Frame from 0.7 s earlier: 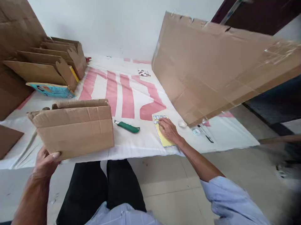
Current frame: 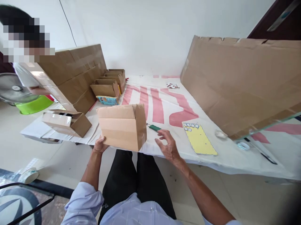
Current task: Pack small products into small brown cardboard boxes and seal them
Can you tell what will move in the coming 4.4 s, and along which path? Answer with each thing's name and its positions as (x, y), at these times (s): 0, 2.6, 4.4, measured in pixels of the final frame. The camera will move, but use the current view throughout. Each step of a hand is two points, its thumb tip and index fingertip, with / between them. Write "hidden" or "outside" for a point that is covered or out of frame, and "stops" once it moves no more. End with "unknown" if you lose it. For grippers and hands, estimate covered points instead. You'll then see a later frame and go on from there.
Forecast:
small brown cardboard box: (122, 127) hidden (102, 99)
left hand: (105, 137)/(111, 130) (114, 145)/(110, 128) (112, 128)/(111, 121)

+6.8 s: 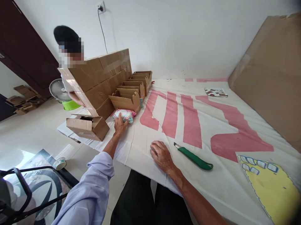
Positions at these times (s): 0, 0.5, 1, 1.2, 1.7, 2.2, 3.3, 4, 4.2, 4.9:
pink and white wipes pack: (125, 116) (130, 106) stops
small brown cardboard box: (88, 128) (88, 128) (88, 128) (88, 128) (87, 126) (91, 125) (157, 158) (153, 163) stops
left hand: (128, 121)/(120, 113) (134, 110)/(126, 104) (135, 109)/(129, 102) (136, 116)/(131, 107) (98, 130)/(95, 123) (76, 118)/(74, 122) (133, 161)/(128, 149) (129, 178)/(134, 143) (119, 165)/(133, 144) (136, 170)/(135, 140)
right hand: (152, 150)/(149, 149) (153, 150)/(149, 149) (153, 151)/(150, 150) (153, 150)/(150, 150) (175, 151)/(173, 145) (192, 157)/(191, 152) (185, 159)/(177, 151) (185, 172)/(186, 164) (190, 189)/(189, 192) (184, 192)/(179, 192)

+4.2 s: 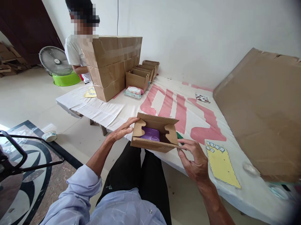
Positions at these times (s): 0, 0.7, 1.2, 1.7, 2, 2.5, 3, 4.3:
small brown cardboard box: (155, 134) (155, 134) (158, 134) (161, 133) (161, 133) (127, 134) (125, 131) (147, 146)
purple tissue pack: (150, 134) (151, 134) hidden hidden hidden hidden hidden (143, 147)
left hand: (134, 129)/(141, 119) (144, 135)/(142, 117) (137, 138)/(139, 116) (143, 155)/(140, 124) (146, 153)/(141, 123) (117, 147)/(120, 132) (120, 148)/(125, 136) (125, 154)/(129, 128)
right hand: (179, 148)/(178, 149) (174, 150)/(172, 149) (176, 136)/(180, 134) (185, 135)/(189, 133) (183, 134)/(186, 132) (113, 147)/(111, 130) (125, 148)/(129, 129) (170, 144)/(171, 135)

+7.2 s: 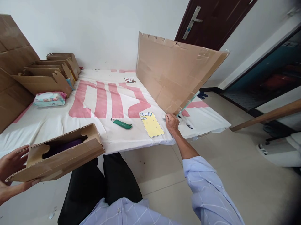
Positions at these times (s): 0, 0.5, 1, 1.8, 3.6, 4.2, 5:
small brown cardboard box: hidden hidden hidden (69, 148) (75, 147) (79, 149) (74, 131)
purple tissue pack: hidden hidden hidden (68, 142) (81, 146) (84, 148) (71, 129)
right hand: (166, 116)/(164, 118) (164, 118)/(162, 119) (163, 117)/(163, 118) (164, 114)/(165, 116) (81, 153)/(85, 147) (83, 146)/(85, 143) (73, 123)/(83, 112)

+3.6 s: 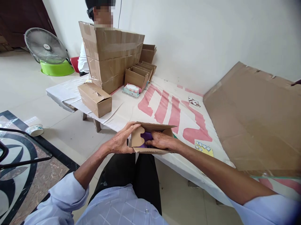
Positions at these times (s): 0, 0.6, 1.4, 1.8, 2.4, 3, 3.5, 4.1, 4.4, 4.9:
small brown cardboard box: (152, 138) (155, 142) (158, 126) (153, 111) (163, 113) stops
purple tissue pack: (147, 137) (149, 141) (160, 125) (187, 128) (161, 137) (151, 137) (149, 138) (147, 143) (145, 137) (147, 139)
left hand: (135, 150)/(142, 124) (138, 152)/(144, 125) (139, 135)/(147, 112) (138, 115)/(143, 96) (144, 142)/(145, 119) (142, 143)/(143, 126) (140, 139)/(138, 124) (139, 143)/(140, 131) (142, 144)/(139, 137) (140, 139)/(136, 134)
right hand: (145, 143)/(149, 140) (148, 138)/(152, 138) (166, 123)/(174, 119) (200, 127)/(203, 125) (171, 136)/(171, 137) (161, 140)/(160, 131) (160, 142)/(159, 131) (157, 144)/(155, 132) (156, 143)/(157, 132) (160, 142)/(158, 134)

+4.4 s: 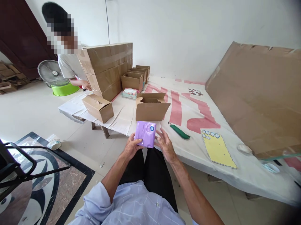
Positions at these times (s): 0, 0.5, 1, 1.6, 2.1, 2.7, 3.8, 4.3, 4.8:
small brown cardboard box: (152, 108) (152, 108) (152, 108) (152, 108) (152, 108) (152, 108) (152, 108) (147, 104) (140, 102)
purple tissue pack: (145, 134) (148, 135) (142, 128) (147, 116) (144, 119) (146, 107) (140, 129) stops
left hand: (143, 140)/(140, 135) (140, 136)/(137, 132) (138, 134)/(135, 126) (138, 122)/(138, 110) (137, 123)/(138, 116) (138, 110)/(140, 102) (136, 133)/(137, 122) stops
right hand: (156, 137)/(157, 127) (159, 135)/(158, 129) (150, 128)/(150, 125) (158, 118)/(157, 108) (153, 119)/(150, 113) (156, 107)/(153, 100) (163, 109)/(169, 97) (163, 109)/(162, 107) (157, 107)/(158, 108)

